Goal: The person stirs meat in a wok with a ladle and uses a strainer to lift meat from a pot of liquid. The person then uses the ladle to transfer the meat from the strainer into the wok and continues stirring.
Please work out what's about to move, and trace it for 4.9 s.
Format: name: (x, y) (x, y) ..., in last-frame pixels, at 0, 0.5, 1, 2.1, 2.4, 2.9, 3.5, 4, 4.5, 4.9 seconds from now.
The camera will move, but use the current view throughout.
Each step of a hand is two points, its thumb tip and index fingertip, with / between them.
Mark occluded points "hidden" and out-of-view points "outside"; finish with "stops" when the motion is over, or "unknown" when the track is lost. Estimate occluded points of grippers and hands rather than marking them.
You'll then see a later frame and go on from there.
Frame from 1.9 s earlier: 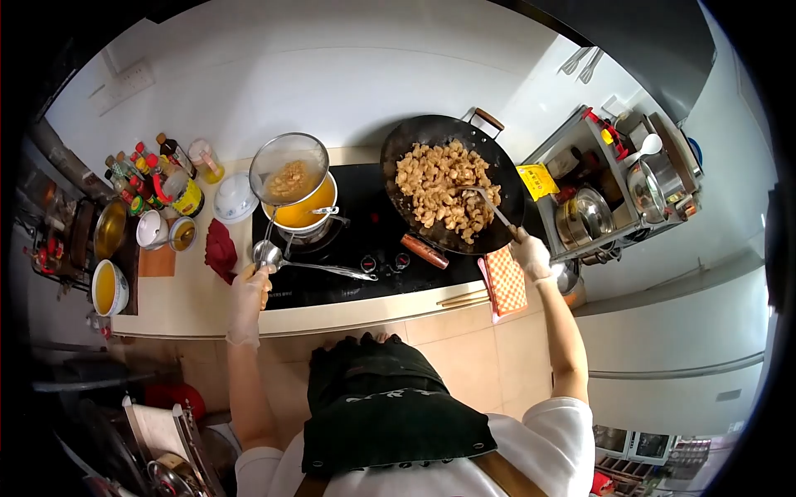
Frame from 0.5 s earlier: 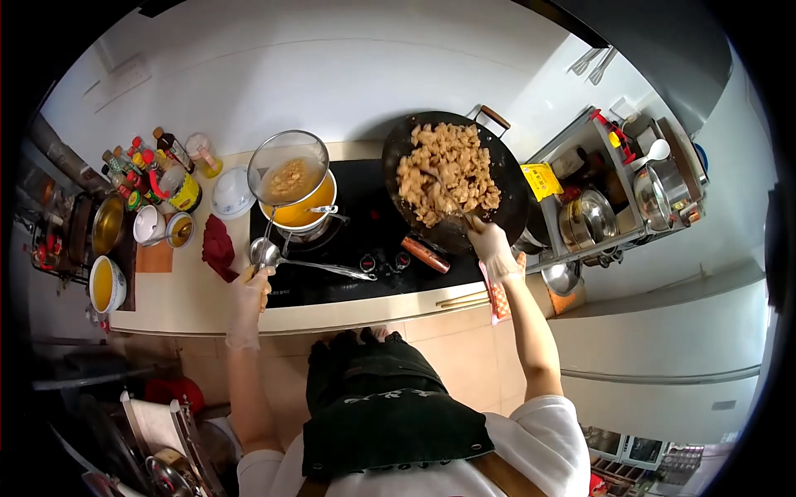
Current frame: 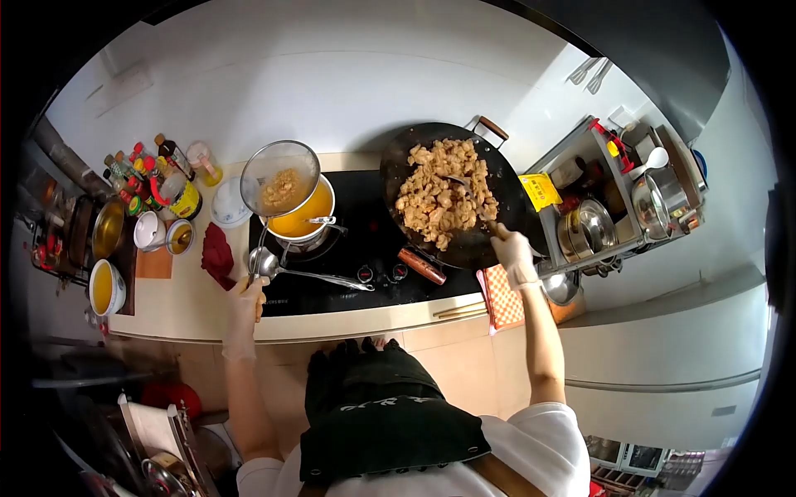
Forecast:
metal spatula with wooden handle: (478, 209) (515, 209) (485, 224) (483, 232) (486, 217) (468, 201) (468, 221) (466, 196) (462, 197) (469, 195)
pile of browned meat pieces: (444, 191) (443, 197) (441, 194) (440, 199) (439, 200) (440, 208) (440, 203) stops
right hand: (494, 240)/(499, 226) (533, 238)/(528, 231) (497, 233)/(493, 240) (501, 273)/(499, 255) (501, 251)/(503, 234) (497, 234)/(491, 218) (492, 258)/(489, 244) (485, 233)/(485, 218) (484, 234)/(481, 214) (493, 229)/(490, 218)

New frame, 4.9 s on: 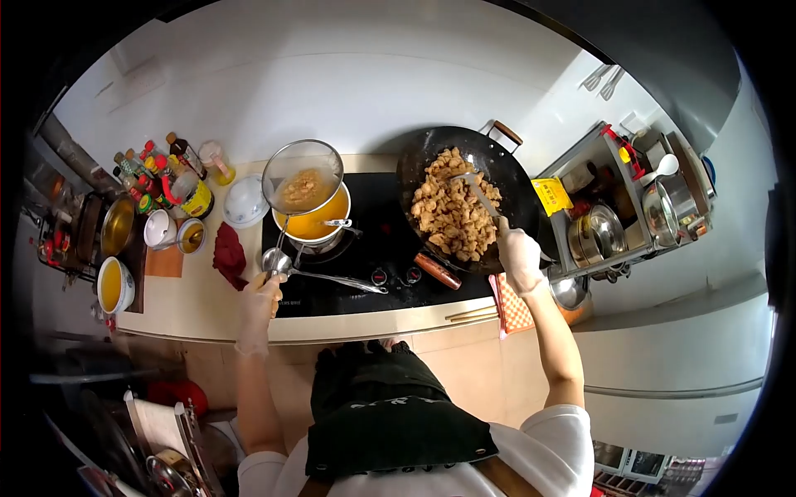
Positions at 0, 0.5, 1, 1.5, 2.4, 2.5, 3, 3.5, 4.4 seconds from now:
round mesh strainer with wooden handle: (300, 189) (284, 191) (284, 185) (282, 182) (297, 190) (295, 193) (298, 192) (296, 193) (299, 199)
metal spatula with wooden handle: (485, 200) (479, 195) (476, 201) (479, 202) (493, 233) (485, 237) (502, 211) (510, 238) (501, 202)
right hand: (508, 235)/(505, 224) (499, 232)/(497, 212) (499, 239)/(497, 220) (502, 239)/(497, 218) (552, 212)/(541, 200) (532, 218)/(527, 212) (532, 237)/(531, 225) (527, 273)/(527, 263) (512, 235)/(519, 225)

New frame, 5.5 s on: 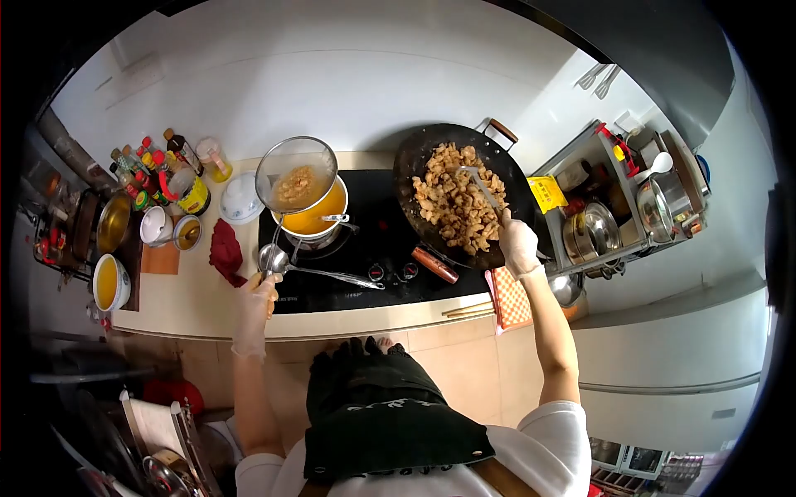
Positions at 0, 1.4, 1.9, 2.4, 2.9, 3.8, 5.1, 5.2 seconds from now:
round mesh strainer with wooden handle: (292, 188) (277, 196) (288, 194) (296, 184) (297, 186) (302, 188) (296, 189) (296, 191)
metal spatula with wooden handle: (488, 194) (507, 264) (477, 202) (505, 226) (500, 247) (466, 220) (499, 224) (486, 239)
right hand: (504, 223)/(506, 213) (534, 304)/(533, 287) (486, 230)/(491, 219) (520, 266)/(523, 251) (517, 284)/(522, 264) (486, 258)/(490, 240) (551, 214)/(536, 201) (537, 217)/(526, 209)

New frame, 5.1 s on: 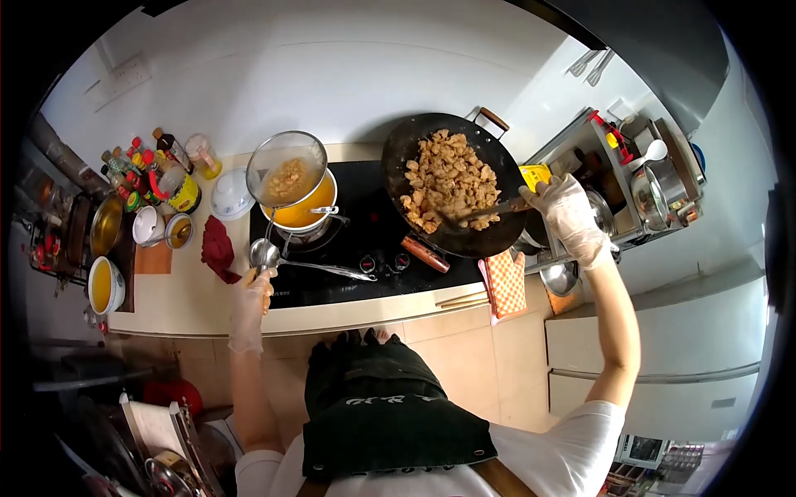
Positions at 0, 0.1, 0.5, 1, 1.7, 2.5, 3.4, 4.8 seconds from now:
metal spatula with wooden handle: (489, 211) (476, 226) (464, 178) (521, 211) (499, 199) (467, 189) (495, 231) (495, 241)
right hand: (542, 200)/(527, 187) (528, 203)/(516, 195) (492, 196)/(493, 189) (546, 255)/(549, 232) (506, 231)/(509, 220) (476, 214)/(479, 208) (512, 266)/(515, 249) (520, 277)/(518, 260)

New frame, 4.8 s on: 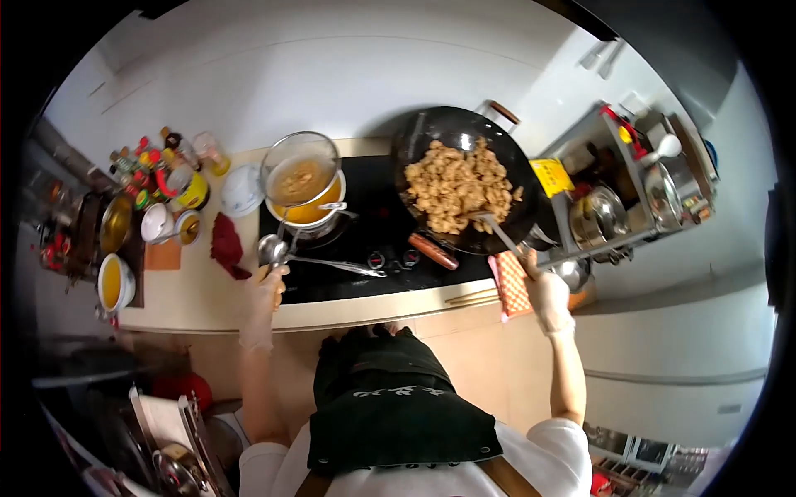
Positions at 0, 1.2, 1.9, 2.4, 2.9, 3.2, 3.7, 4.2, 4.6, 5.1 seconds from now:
metal spatula with wooden handle: (505, 237) (495, 233) (498, 220) (496, 183) (484, 180) (475, 189) (480, 182) (466, 190) (487, 185) (476, 182)
right hand: (530, 275)/(528, 258) (520, 275)/(520, 255) (517, 256)/(517, 236) (510, 223)/(513, 204) (499, 215)/(501, 196) (493, 221)/(492, 207) (494, 219)/(496, 205) (484, 221)/(485, 204) (538, 163)/(528, 155) (512, 191)/(508, 183)

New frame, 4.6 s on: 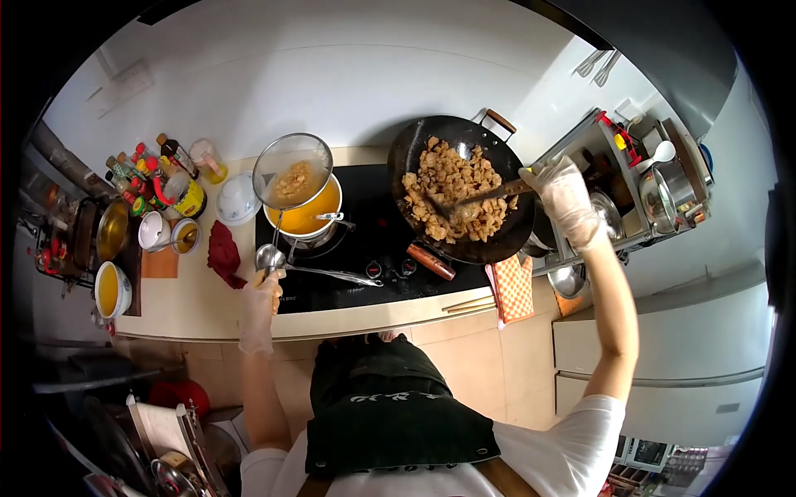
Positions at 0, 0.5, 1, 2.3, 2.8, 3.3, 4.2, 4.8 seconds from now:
round mesh strainer with wooden handle: (290, 184) (289, 187) (302, 198) (290, 194) (287, 189) (300, 184) (290, 187) (299, 183)
metal spatula with wooden handle: (485, 196) (474, 193) (535, 219) (476, 189) (513, 242) (472, 212) (478, 211) (508, 224)
pile of browned meat pieces: (454, 191) (455, 186) (462, 192) (452, 175) (452, 175) (452, 167) (457, 191) (458, 191)
left hand: (272, 274)/(283, 276) (278, 276)/(286, 280) (301, 289)/(307, 292) (281, 287)/(288, 291) (277, 279)/(285, 282) (282, 275)/(291, 277) stops
right hand: (535, 175)/(526, 167) (509, 202)/(505, 193) (567, 252)/(563, 232) (489, 215)/(494, 207) (545, 266)/(545, 252) (503, 247)/(504, 227) (499, 242)/(501, 236) (528, 254)/(530, 243)

